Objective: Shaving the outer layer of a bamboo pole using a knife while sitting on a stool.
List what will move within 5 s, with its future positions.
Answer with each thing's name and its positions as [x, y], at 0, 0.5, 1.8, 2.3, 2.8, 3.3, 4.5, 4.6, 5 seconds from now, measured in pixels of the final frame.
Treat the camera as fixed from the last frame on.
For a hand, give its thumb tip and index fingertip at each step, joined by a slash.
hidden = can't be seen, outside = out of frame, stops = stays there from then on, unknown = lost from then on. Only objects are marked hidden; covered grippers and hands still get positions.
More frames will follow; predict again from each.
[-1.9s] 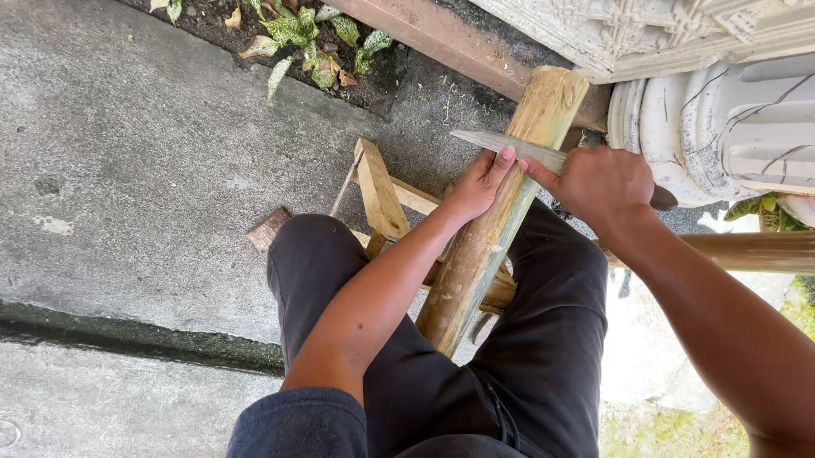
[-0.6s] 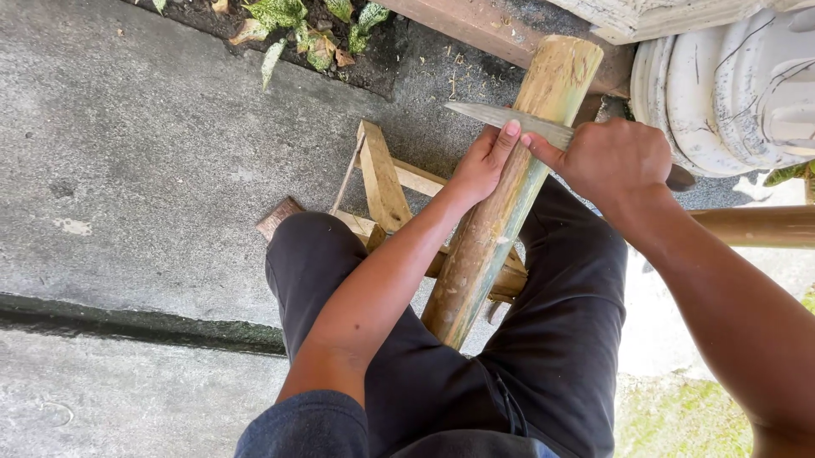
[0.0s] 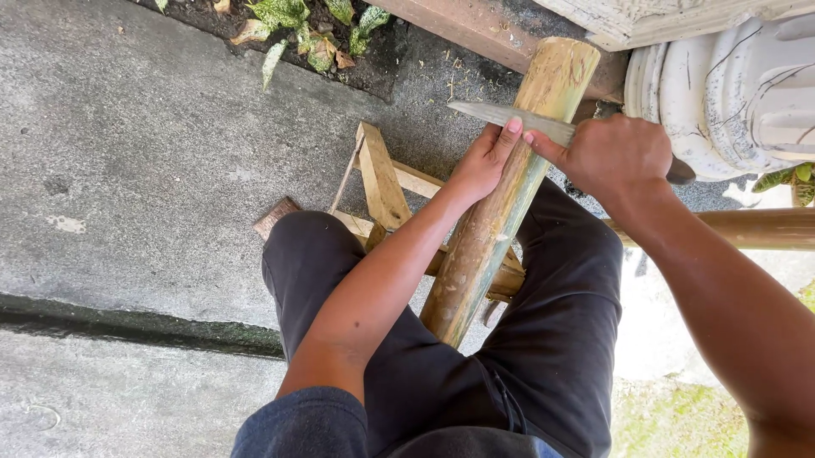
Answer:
knife with dark wooden handle: [558, 131] [564, 117] [590, 54] [565, 122] [580, 78] [573, 108] [583, 72] [587, 64] [568, 104]
left hand: [517, 121]/[522, 118] [522, 106]/[532, 113] [545, 47]/[549, 97] [523, 109]/[530, 118] [539, 66]/[546, 89] [529, 95]/[533, 107] [535, 64]/[538, 89] [541, 56]/[541, 81] [534, 85]/[539, 102]
right hand: [533, 144]/[600, 177] [538, 130]/[609, 166] [562, 64]/[625, 67] [540, 132]/[601, 162] [555, 90]/[618, 125] [548, 119]/[610, 152] [554, 86]/[620, 122] [559, 78]/[624, 115] [552, 119]/[606, 152]

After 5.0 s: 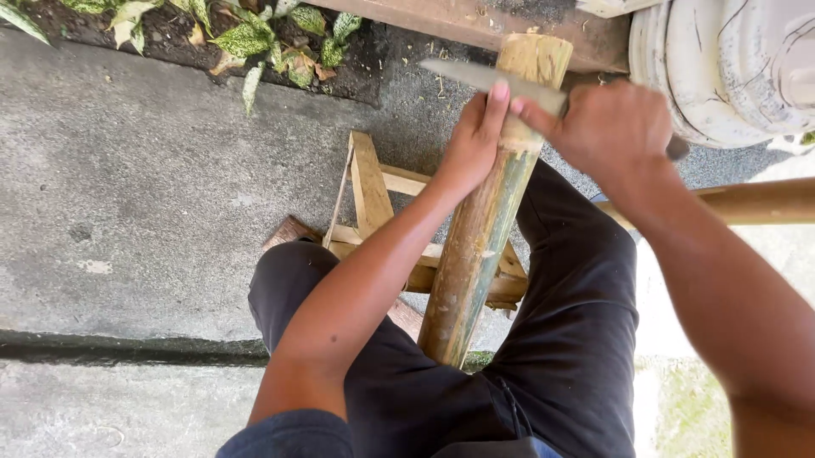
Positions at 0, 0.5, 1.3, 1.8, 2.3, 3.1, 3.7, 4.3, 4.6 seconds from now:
knife with dark wooden handle: [546, 98] [568, 65] [572, 62] [570, 68] [579, 30] [520, 149] [517, 130] [519, 135] [524, 123]
short, partly shaved bamboo pole: [494, 202] [497, 193] [498, 193] [500, 194] [505, 183] [489, 210] [490, 208] [490, 206] [495, 203]
left hand: [499, 86]/[517, 96] [524, 57]/[527, 77] [525, 55]/[527, 75] [523, 57]/[526, 70] [524, 26]/[530, 58] [473, 144]/[496, 145] [474, 128]/[498, 130] [474, 134]/[499, 137] [478, 124]/[505, 132]
right hand: [529, 118]/[599, 145] [543, 82]/[617, 115] [545, 74]/[621, 109] [543, 81]/[615, 113] [549, 53]/[618, 87] [491, 165]/[569, 186] [490, 151]/[573, 172] [494, 155]/[574, 176] [494, 145]/[576, 168]

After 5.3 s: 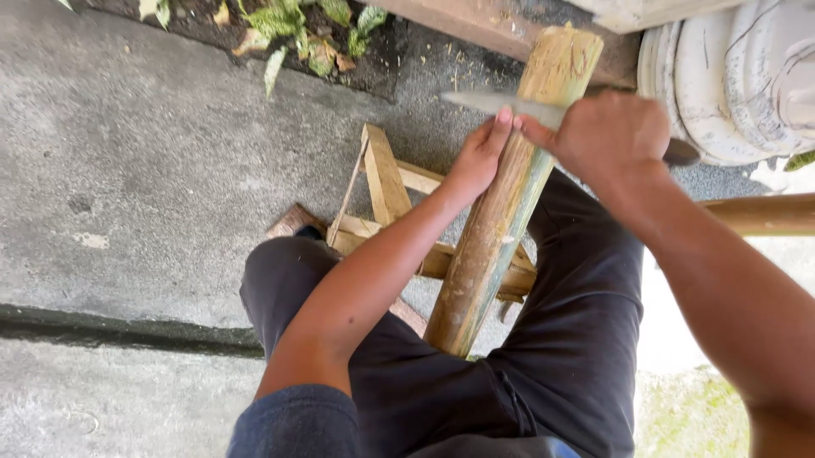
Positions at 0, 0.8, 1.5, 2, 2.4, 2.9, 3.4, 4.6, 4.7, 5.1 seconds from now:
knife with dark wooden handle: [551, 116] [563, 92] [566, 84] [572, 54] [556, 111] [569, 77] [567, 82] [574, 47] [566, 85] [538, 140]
left hand: [504, 114]/[526, 129] [512, 91]/[534, 109] [518, 79]/[537, 96] [524, 56]/[542, 78] [506, 108]/[527, 119] [515, 74]/[537, 93] [515, 78]/[535, 98] [526, 46]/[548, 78] [517, 78]/[538, 96] [491, 135]/[514, 151]
right hand: [524, 132]/[598, 159] [532, 108]/[607, 133] [541, 96]/[615, 127] [543, 74]/[617, 92] [527, 125]/[596, 152] [534, 87]/[610, 124] [540, 93]/[612, 125] [550, 67]/[617, 92] [540, 93]/[609, 127] [508, 152]/[578, 183]

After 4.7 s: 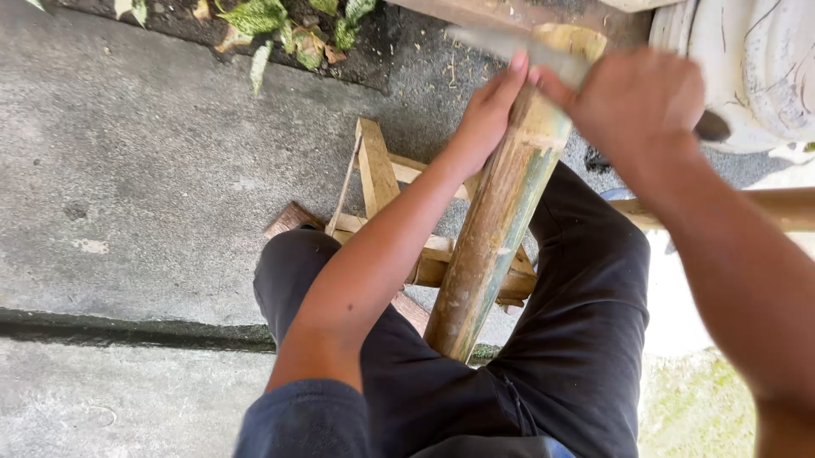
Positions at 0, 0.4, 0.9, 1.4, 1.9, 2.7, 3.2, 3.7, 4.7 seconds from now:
knife with dark wooden handle: [573, 71] [542, 134] [544, 120] [558, 79] [574, 40] [563, 82] [572, 57] [553, 103] [544, 127]
left hand: [519, 63]/[542, 80] [491, 127]/[517, 141] [496, 115]/[523, 127] [510, 83]/[535, 96] [520, 47]/[547, 73] [512, 79]/[537, 94] [518, 57]/[543, 76] [503, 100]/[524, 116] [497, 122]/[524, 133]
right hand: [544, 80]/[621, 117] [509, 149]/[586, 181] [513, 136]/[594, 160] [527, 98]/[610, 130] [539, 66]/[622, 86] [528, 96]/[611, 132] [536, 74]/[621, 103] [525, 124]/[600, 160] [513, 146]/[588, 172]

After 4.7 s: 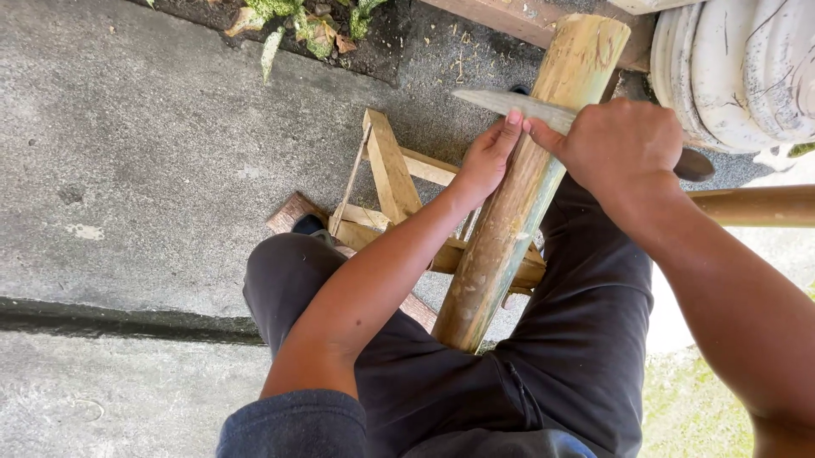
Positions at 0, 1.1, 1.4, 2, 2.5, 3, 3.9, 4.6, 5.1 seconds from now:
knife with dark wooden handle: [563, 120] [558, 128] [560, 115] [561, 113] [563, 105] [568, 93] [590, 20] [559, 118] [558, 114]
short, partly shaved bamboo pole: [527, 187] [530, 189] [531, 187] [528, 187] [530, 183] [528, 182] [528, 163] [522, 188] [523, 188]
left hand: [513, 116]/[537, 128] [513, 123]/[538, 137] [517, 109]/[542, 129] [520, 110]/[542, 128] [518, 99]/[540, 119] [522, 90]/[545, 111] [543, 26]/[562, 64] [513, 116]/[534, 130] [514, 112]/[537, 122]
right hand: [532, 137]/[604, 165] [524, 137]/[593, 163] [529, 132]/[602, 162] [529, 127]/[602, 152] [531, 122]/[605, 150] [540, 116]/[615, 152] [561, 42]/[642, 38] [527, 129]/[599, 161] [528, 125]/[604, 153]

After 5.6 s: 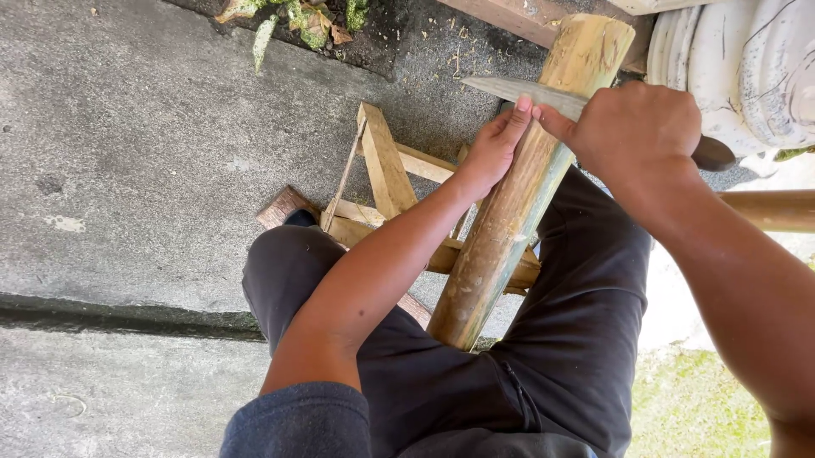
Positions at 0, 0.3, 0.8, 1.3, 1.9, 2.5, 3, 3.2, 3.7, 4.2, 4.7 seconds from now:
knife with dark wooden handle: [574, 107] [584, 81] [762, 71] [590, 152] [563, 191] [575, 177] [578, 171] [583, 161] [585, 157] [586, 158] [580, 173]
short, partly shaved bamboo pole: [530, 184] [531, 183] [530, 163] [545, 192] [551, 195] [532, 199] [538, 194] [538, 191] [542, 186] [542, 186] [536, 196]
left hand: [524, 103]/[544, 119] [532, 82]/[551, 104] [558, 19]/[570, 59] [569, 234]/[514, 161] [566, 234]/[531, 172] [534, 172]/[523, 152] [534, 163]/[520, 138] [534, 161]/[527, 152] [549, 153]/[535, 141] [550, 154]/[539, 144] [541, 166]/[534, 156]
right hand: [542, 117]/[616, 150] [549, 93]/[628, 130] [581, 23]/[637, 46] [564, 164]/[567, 175] [549, 200]/[588, 220] [546, 185]/[602, 202] [552, 186]/[607, 199] [552, 178]/[610, 190] [556, 175]/[613, 186] [553, 174]/[610, 191] [551, 186]/[606, 196]

